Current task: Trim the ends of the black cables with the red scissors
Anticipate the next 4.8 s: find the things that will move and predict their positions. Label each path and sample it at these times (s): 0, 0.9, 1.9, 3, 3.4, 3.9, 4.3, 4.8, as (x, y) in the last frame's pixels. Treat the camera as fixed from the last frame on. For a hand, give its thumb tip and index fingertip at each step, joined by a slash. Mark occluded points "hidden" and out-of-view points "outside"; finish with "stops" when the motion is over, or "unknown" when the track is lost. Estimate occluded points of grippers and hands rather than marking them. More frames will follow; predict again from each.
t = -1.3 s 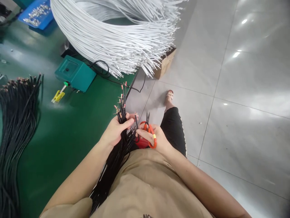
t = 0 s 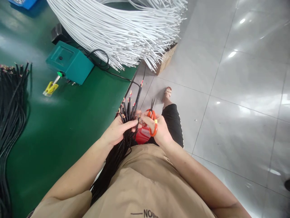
red scissors: (151, 114) (151, 113) (144, 120) (151, 111) (146, 113) (150, 110) stops
left hand: (139, 121)/(141, 113) (139, 122)/(140, 110) (133, 111)/(132, 111) (137, 118)/(134, 115) (137, 117)/(140, 111) (134, 115)/(136, 113) stops
right hand: (140, 115)/(141, 121) (141, 114)/(139, 119) (132, 122)/(136, 126) (140, 111)/(139, 114) (135, 111)/(136, 112) (136, 110)/(138, 113) (136, 109)/(139, 111) (139, 107)/(139, 108)

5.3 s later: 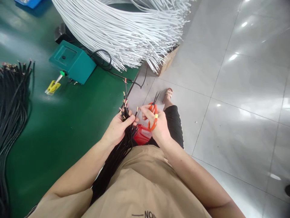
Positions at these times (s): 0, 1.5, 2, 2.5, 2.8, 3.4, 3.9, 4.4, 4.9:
red scissors: (153, 110) (144, 113) (149, 112) (145, 118) (134, 119) (149, 113) (150, 113) (149, 113) (145, 123)
left hand: (136, 116)/(131, 116) (139, 121)/(138, 114) (137, 117)/(132, 116) (138, 118)/(134, 114) (140, 124)/(134, 119) (137, 119)/(130, 119) (138, 119)/(128, 119) (137, 119)/(132, 115) (137, 118)/(137, 110)
right hand: (141, 107)/(141, 112) (133, 113)/(134, 114) (135, 112)/(136, 114) (136, 112)/(135, 112) (131, 119)/(140, 123) (137, 112)/(139, 117) (139, 113)/(139, 118) (138, 114)/(137, 117) (146, 125)/(146, 129)

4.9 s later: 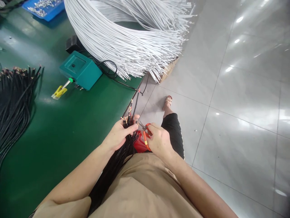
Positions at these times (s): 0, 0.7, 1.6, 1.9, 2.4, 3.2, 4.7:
red scissors: (145, 130) (146, 131) (147, 130) (148, 131) (149, 132) (150, 126) (153, 118)
left hand: (139, 124)/(139, 117) (140, 126)/(140, 118) (140, 127)/(139, 119) (140, 128)/(140, 119) (140, 128)/(140, 121) (141, 127)/(138, 118) (140, 126)/(133, 125)
right hand: (147, 132)/(147, 136) (149, 132)/(149, 135) (149, 130)/(151, 132) (150, 131)/(153, 133) (150, 132)/(154, 136) (138, 127)/(139, 124) (143, 118)/(142, 122)

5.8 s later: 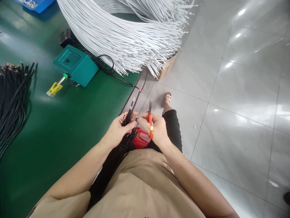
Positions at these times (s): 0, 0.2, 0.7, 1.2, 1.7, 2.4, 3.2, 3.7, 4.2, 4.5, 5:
red scissors: (150, 119) (146, 123) (145, 123) (147, 123) (148, 124) (147, 124) (147, 116) (147, 111) (148, 109) (148, 110) (148, 112)
left hand: (138, 122)/(138, 114) (137, 121)/(137, 114) (137, 121)/(138, 114) (137, 122)/(138, 114) (138, 123)/(137, 116) (138, 123)/(137, 115) (138, 124)/(138, 114) (137, 120)/(138, 117) (129, 112)/(130, 114) (132, 116)/(129, 118) (131, 114)/(126, 117)
right hand: (141, 119)/(139, 121) (143, 124)/(142, 122) (145, 122)/(148, 126) (146, 123)/(150, 126) (147, 124)/(153, 127) (148, 123)/(153, 126) (137, 116)/(141, 124) (138, 109)/(137, 110) (135, 109)/(138, 114) (135, 109)/(138, 116) (136, 111)/(138, 117)

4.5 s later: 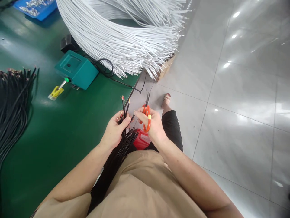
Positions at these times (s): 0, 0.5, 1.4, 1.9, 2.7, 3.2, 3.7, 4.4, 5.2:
red scissors: (147, 111) (147, 113) (146, 109) (144, 114) (141, 122) (145, 122) (146, 123) (144, 122) (149, 107)
left hand: (132, 117)/(129, 119) (131, 115)/(125, 119) (132, 116)/(134, 120) (132, 118)/(130, 117) (132, 118)/(135, 110) (134, 120)/(138, 114) (135, 121)/(138, 117) (134, 121)/(137, 111) (135, 120)/(140, 123)
right hand: (134, 110)/(137, 117) (136, 112)/(137, 118) (134, 106)/(136, 110) (130, 114)/(134, 118) (142, 121)/(143, 123) (147, 122)/(148, 123) (147, 124)/(150, 126) (144, 123)/(148, 129) (139, 108)/(138, 107)

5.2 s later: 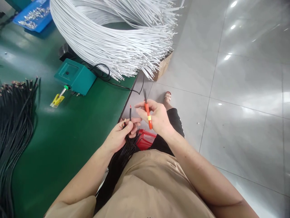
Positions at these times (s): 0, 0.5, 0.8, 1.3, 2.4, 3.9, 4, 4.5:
red scissors: (147, 108) (149, 106) (150, 112) (139, 115) (152, 113) (146, 121) (140, 122) (140, 115)
left hand: (134, 122)/(139, 124) (134, 123)/(143, 122) (137, 127)/(139, 116) (138, 126)/(140, 120) (133, 121)/(135, 110) (132, 119)/(134, 111) (134, 120)/(135, 111) (137, 125)/(137, 112)
right hand: (136, 109)/(135, 108) (136, 106)/(139, 111) (140, 107)/(139, 107) (132, 118)/(131, 120) (141, 111)/(140, 113) (137, 118)/(139, 123) (134, 119)/(137, 125) (132, 117)/(132, 120)

